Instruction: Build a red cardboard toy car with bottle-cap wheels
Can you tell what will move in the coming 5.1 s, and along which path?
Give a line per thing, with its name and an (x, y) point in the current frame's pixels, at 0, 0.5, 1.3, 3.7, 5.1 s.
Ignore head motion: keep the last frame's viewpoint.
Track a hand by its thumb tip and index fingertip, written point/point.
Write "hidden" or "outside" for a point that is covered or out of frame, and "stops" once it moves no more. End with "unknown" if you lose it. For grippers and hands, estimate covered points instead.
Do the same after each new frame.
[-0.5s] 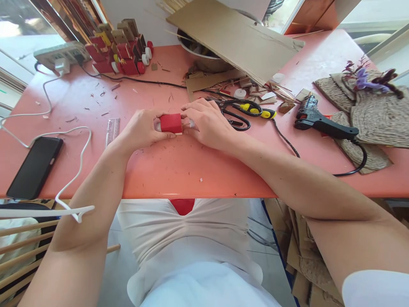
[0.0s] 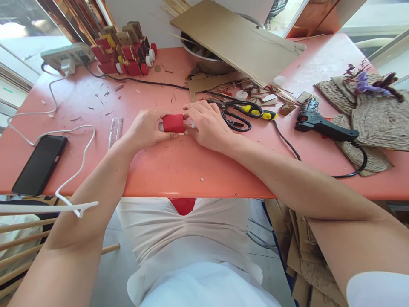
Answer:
black hot glue gun: (318, 123) (318, 123) (318, 123) (369, 90) outside
cardboard chassis with white bottle-cap wheels: (181, 127) (165, 126) hidden (180, 123) (180, 123)
left hand: (177, 134)/(174, 123) (176, 134)/(174, 126) (174, 133)/(171, 116) (169, 107)/(170, 102) (279, 104)/(280, 117)
right hand: (184, 126)/(178, 118) (179, 132)/(170, 115) (182, 125)/(172, 105) (339, 105)/(362, 108) unknown

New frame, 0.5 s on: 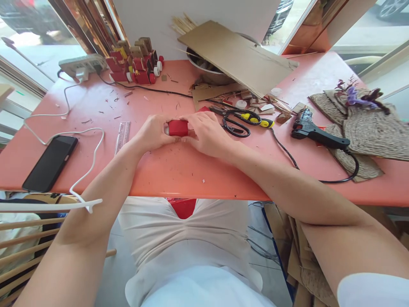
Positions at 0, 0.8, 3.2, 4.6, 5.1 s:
black hot glue gun: (312, 130) (312, 130) (355, 104) outside outside
cardboard chassis with white bottle-cap wheels: (170, 130) hidden (183, 129) stops
left hand: (179, 138)/(177, 131) (177, 137)/(175, 122) (174, 113)/(175, 109) (275, 113)/(277, 125) (277, 108)/(279, 117)
right hand: (182, 137)/(174, 121) (185, 129)/(176, 112) (330, 116)/(350, 119) unknown

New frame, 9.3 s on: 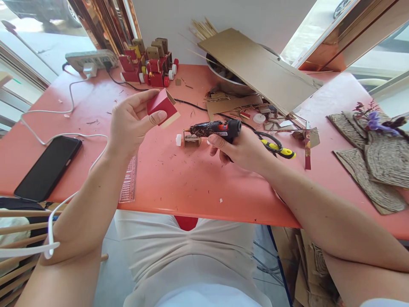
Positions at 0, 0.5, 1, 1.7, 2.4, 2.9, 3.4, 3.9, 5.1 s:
black hot glue gun: (218, 130) (219, 130) (219, 134) (219, 134) (220, 139) (248, 117) (238, 124) (238, 126) (242, 132)
right hand: (194, 136)/(213, 147) (193, 137)/(211, 147) (196, 141)/(207, 150) (196, 141)/(209, 152) (198, 146)/(216, 160) (220, 126)/(231, 140) (216, 131)/(219, 140) (217, 133)/(221, 144) (220, 141)/(227, 150)

